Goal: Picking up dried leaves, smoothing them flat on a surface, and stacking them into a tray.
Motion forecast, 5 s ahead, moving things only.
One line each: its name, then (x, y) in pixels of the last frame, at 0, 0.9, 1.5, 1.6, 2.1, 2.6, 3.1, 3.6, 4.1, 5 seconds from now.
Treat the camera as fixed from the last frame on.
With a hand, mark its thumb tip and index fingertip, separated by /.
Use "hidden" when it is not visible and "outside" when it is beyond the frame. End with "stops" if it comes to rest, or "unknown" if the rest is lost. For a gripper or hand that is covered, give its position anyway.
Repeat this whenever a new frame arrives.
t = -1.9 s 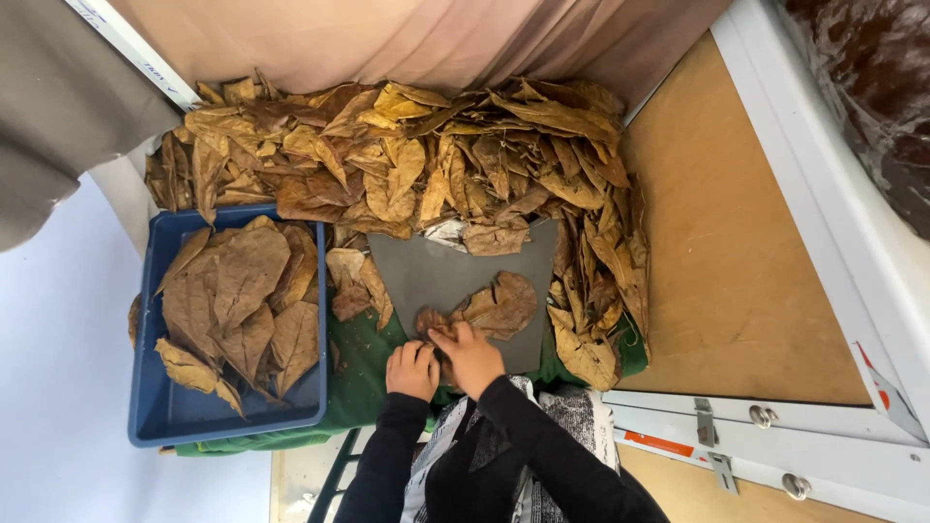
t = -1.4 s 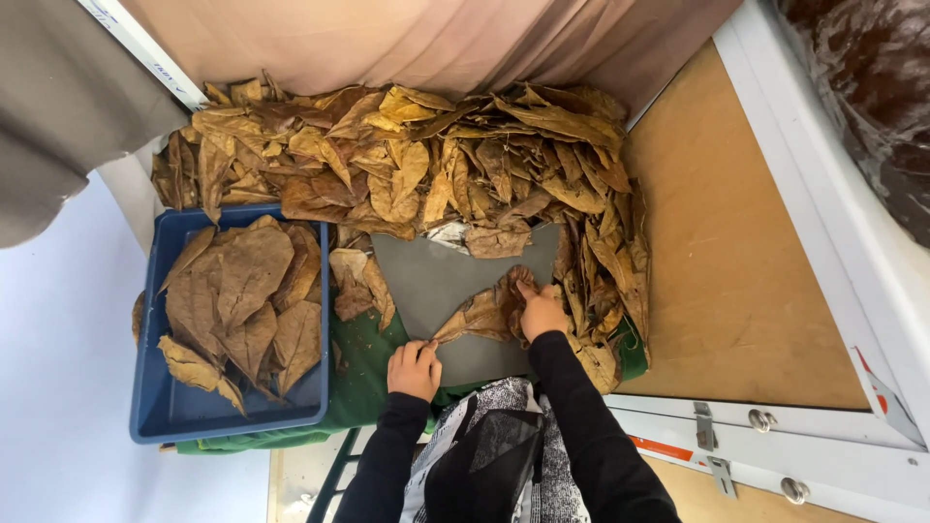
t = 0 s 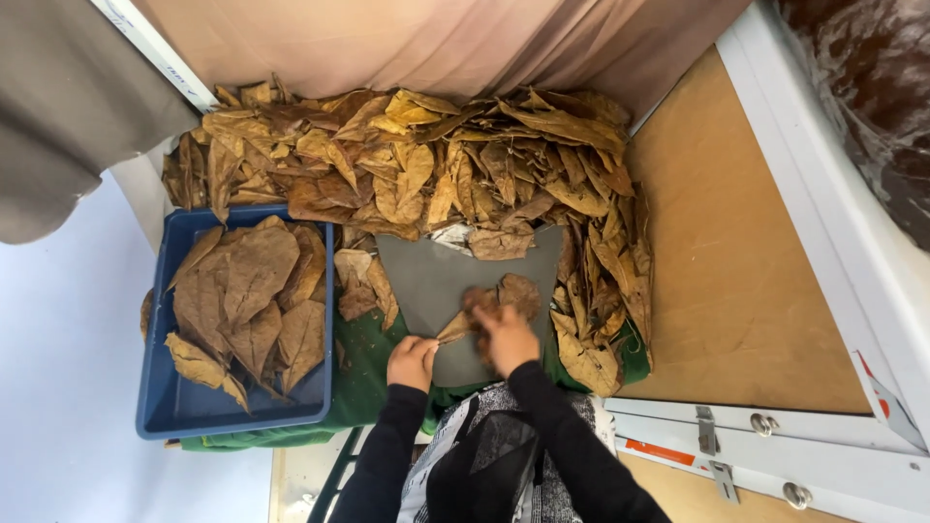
crumpled brown wiping cloth: (480, 315) (495, 326) (498, 323) (497, 319) (500, 318) (502, 320) (552, 333) (480, 328) (478, 312) (452, 320)
large dark brown dried leaf: (501, 301) (172, 277) (213, 300) stops
large tan dried leaf: (568, 128) (568, 128) (568, 128) (568, 128) (585, 123) (595, 38) (503, 285) (505, 299) (514, 315) (495, 293)
left hand: (435, 345)/(437, 343) (229, 352)/(229, 360) (385, 267)/(376, 261) (459, 227)/(457, 213) (538, 128)/(543, 123) (542, 66)/(536, 63) (470, 291)/(462, 290) (437, 334)/(433, 328) (435, 339)/(438, 337) (439, 350)/(438, 351)
right hand: (483, 340)/(475, 311) (507, 326)/(499, 301) (510, 326)/(501, 299) (512, 330)/(500, 299) (512, 331)/(501, 298) (517, 331)/(504, 299) (570, 329)/(578, 303) (490, 335)/(477, 308) (493, 335)/(473, 307) (464, 341)/(446, 323)

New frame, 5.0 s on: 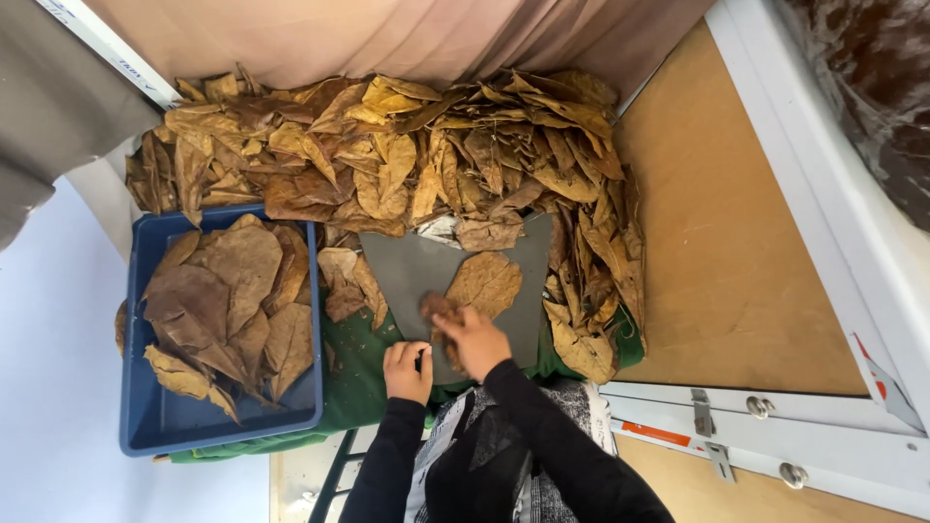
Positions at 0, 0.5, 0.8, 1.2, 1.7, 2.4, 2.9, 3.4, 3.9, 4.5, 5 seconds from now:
crumpled brown wiping cloth: (440, 318) (502, 280) (423, 332) (494, 291) (460, 300) (503, 285) (425, 332) (512, 291) (439, 314) (509, 282) (563, 300)
large tan dried leaf: (482, 288) (470, 298) (490, 306) (470, 315) (485, 288) (470, 301) (485, 294) (471, 302) (488, 290) (470, 302) (489, 304)
left hand: (428, 348)/(427, 349) (428, 346)/(427, 347) (426, 350)/(423, 351) (429, 347)/(426, 350) (429, 346)/(425, 349) (428, 347)/(425, 350) (428, 348)/(424, 350) (429, 347)/(426, 349) (429, 347)/(426, 349) (429, 347)/(426, 350) (413, 332)/(412, 335)
right hand: (453, 339)/(434, 321) (511, 293)/(502, 266) (421, 338)/(428, 326) (502, 309)/(491, 286) (468, 316)/(468, 296) (516, 301)/(505, 273) (444, 354)/(423, 333) (523, 307)/(512, 277) (424, 308)/(441, 310) (524, 296)/(510, 270) (582, 292)/(584, 262)

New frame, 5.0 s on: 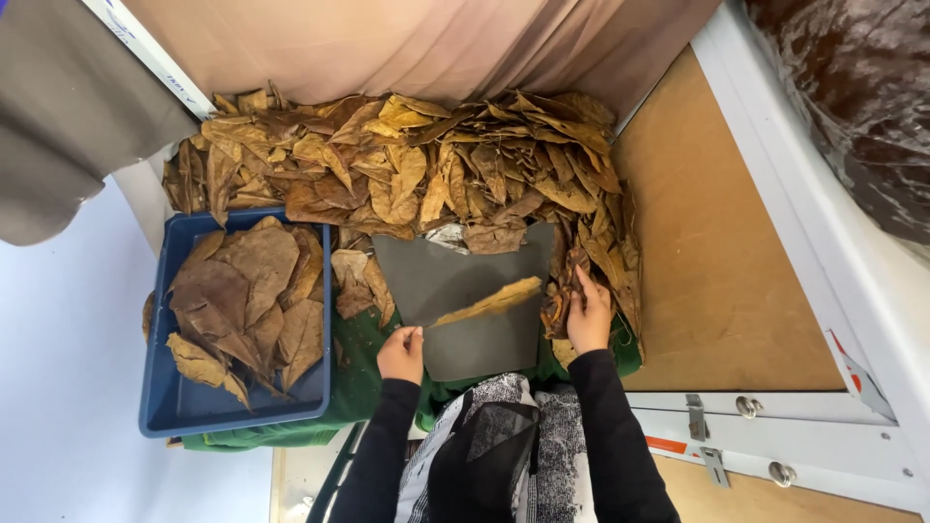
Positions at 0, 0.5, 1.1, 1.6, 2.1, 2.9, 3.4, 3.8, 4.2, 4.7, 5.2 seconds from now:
crumpled brown wiping cloth: (561, 301) (498, 322) (447, 312) (512, 288) (442, 314) (433, 319) (507, 284) (442, 314) (497, 289) (452, 295) (498, 288)
large tan dried leaf: (491, 302) (471, 306) (486, 293) (473, 302) (486, 292) (487, 292) (473, 302) (487, 292) (468, 302) (485, 286) (467, 302)
right hand: (579, 293)/(581, 265) (508, 328)/(496, 300) (465, 331)/(445, 313) (523, 302)/(511, 276) (455, 341)/(440, 313) (426, 312)/(441, 316) (522, 298)/(508, 278) (433, 310)/(443, 316) (498, 308)/(493, 284) (462, 311)/(446, 292) (509, 306)/(494, 277)

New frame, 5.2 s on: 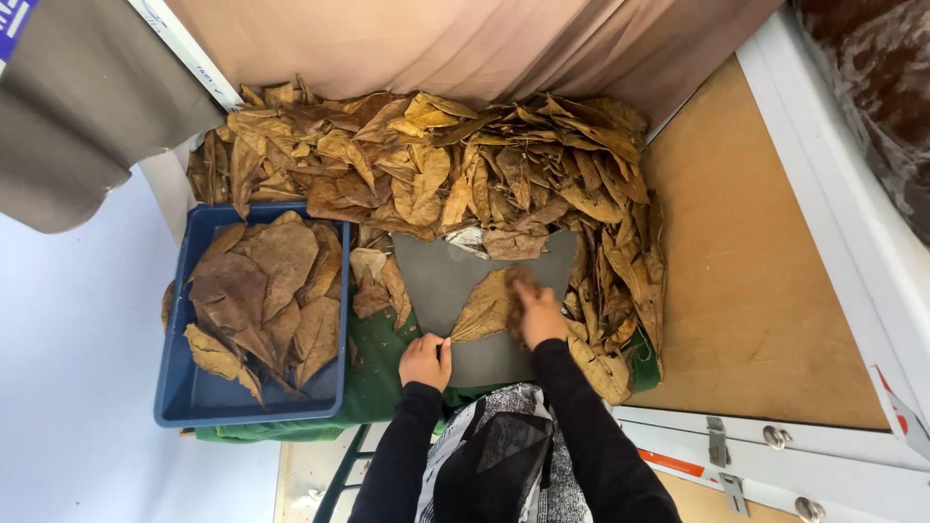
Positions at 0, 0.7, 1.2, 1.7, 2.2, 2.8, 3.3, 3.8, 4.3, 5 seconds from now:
crumpled brown wiping cloth: (517, 295) (501, 327) (499, 326) (501, 322) (502, 323) (529, 326) (487, 308) (490, 296) (509, 301) (481, 310)
large tan dried leaf: (484, 307) (227, 286) (231, 288) stops
small curled yellow dried leaf: (432, 173) (432, 173) (432, 173) (432, 173) (426, 174) (488, 309) (493, 306) (478, 319) (490, 314) (501, 299)
left hand: (450, 341)/(441, 345) (227, 361)/(239, 374) (243, 353)/(236, 365) (410, 222)/(401, 216) (408, 202)/(403, 197) (457, 336)/(463, 331) stops
right hand: (528, 313)/(514, 283) (510, 333)/(500, 307) (509, 333)/(500, 306) (513, 334)/(504, 303) (513, 334)/(502, 305) (542, 322)/(544, 296) (508, 329)/(482, 302) (501, 310)/(487, 285) (525, 316)/(509, 291) (495, 324)/(477, 299)

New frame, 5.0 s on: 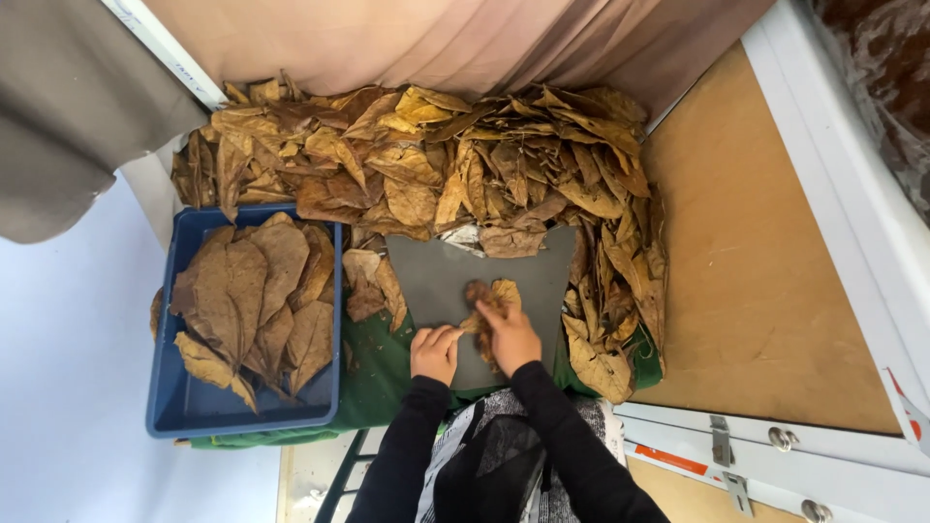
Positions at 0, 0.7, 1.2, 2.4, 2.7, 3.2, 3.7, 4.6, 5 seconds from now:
crumpled brown wiping cloth: (480, 311) (467, 308) (516, 295) (521, 289) (457, 318) (515, 291) (465, 319) (529, 314) (449, 327)
small curled yellow dried leaf: (500, 299) (502, 295) (492, 309) (494, 306) (501, 299) (493, 307) (503, 298) (483, 319) (496, 311)
left hand: (455, 334)/(462, 331) (454, 333)/(458, 334) (455, 333)/(462, 332) (455, 333)/(464, 331) (454, 334)/(457, 333) (454, 334)/(462, 331) (454, 332)/(460, 330) (441, 323)/(433, 322) (448, 337)/(444, 335)
right hand: (494, 325)/(476, 300) (486, 323)/(463, 299) (531, 306)/(519, 280) (535, 295)/(525, 268) (476, 333)/(450, 311) (531, 299)/(517, 273) (484, 334)/(460, 310) (539, 308)/(537, 281) (467, 347)/(445, 319)

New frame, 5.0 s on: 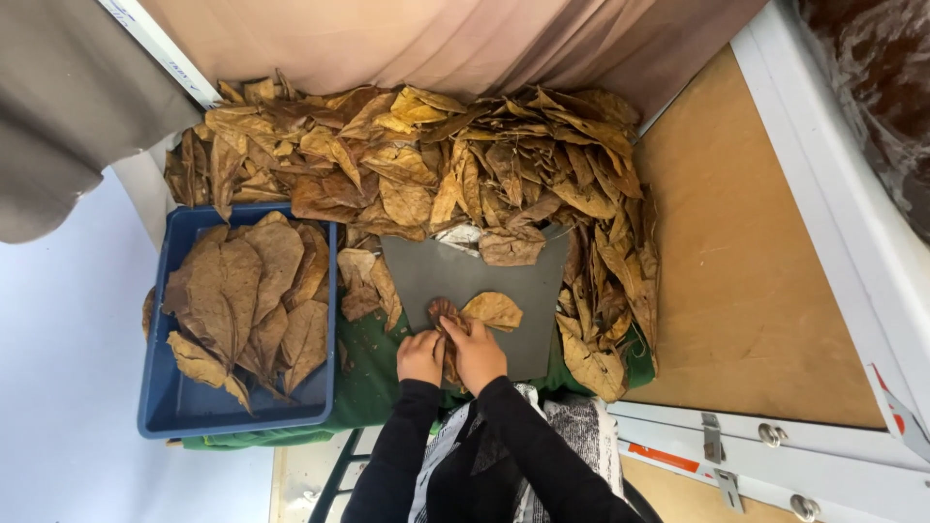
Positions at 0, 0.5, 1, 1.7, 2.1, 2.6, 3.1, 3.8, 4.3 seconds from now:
crumpled brown wiping cloth: (445, 327) (516, 304) (452, 318) (482, 297) (488, 304) (466, 304) (512, 303) stops
small curled yellow dried leaf: (491, 311) (484, 312) (489, 298) (468, 312) (470, 309) (485, 294) (481, 306) (227, 295) (235, 285)
left hand: (444, 336)/(440, 335) (450, 335)/(445, 336) (451, 332)/(448, 334) (450, 333)/(449, 333) (451, 333)/(449, 335) (450, 334)/(448, 335) (451, 333)/(446, 336) (215, 350)/(209, 353) (399, 230)/(391, 225)
right hand: (462, 347)/(440, 318) (528, 310)/(518, 289) (473, 332)/(447, 311) (492, 307)/(479, 286) (500, 325)/(488, 296) (485, 317)/(464, 293) (525, 312)/(516, 287) stops

